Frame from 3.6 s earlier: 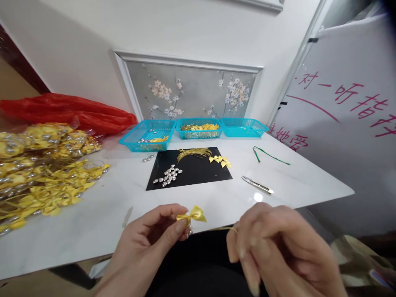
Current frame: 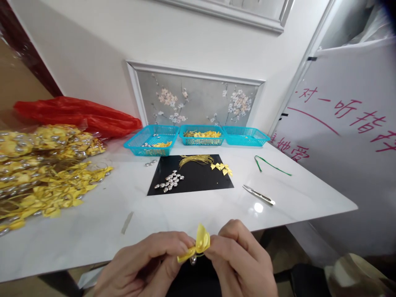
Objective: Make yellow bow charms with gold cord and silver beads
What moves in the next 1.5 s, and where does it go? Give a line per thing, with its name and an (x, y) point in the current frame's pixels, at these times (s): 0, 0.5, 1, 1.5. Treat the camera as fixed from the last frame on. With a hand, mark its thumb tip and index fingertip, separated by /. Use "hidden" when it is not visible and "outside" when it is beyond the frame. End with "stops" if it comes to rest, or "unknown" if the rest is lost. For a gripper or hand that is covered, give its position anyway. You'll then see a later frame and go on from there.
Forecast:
yellow bow charm with gold cord and silver beads: (196, 248) (196, 249) (194, 238) (193, 236)
right hand: (214, 238)/(199, 252) (208, 243)/(200, 254) (213, 236)/(200, 233) (192, 218)/(194, 232)

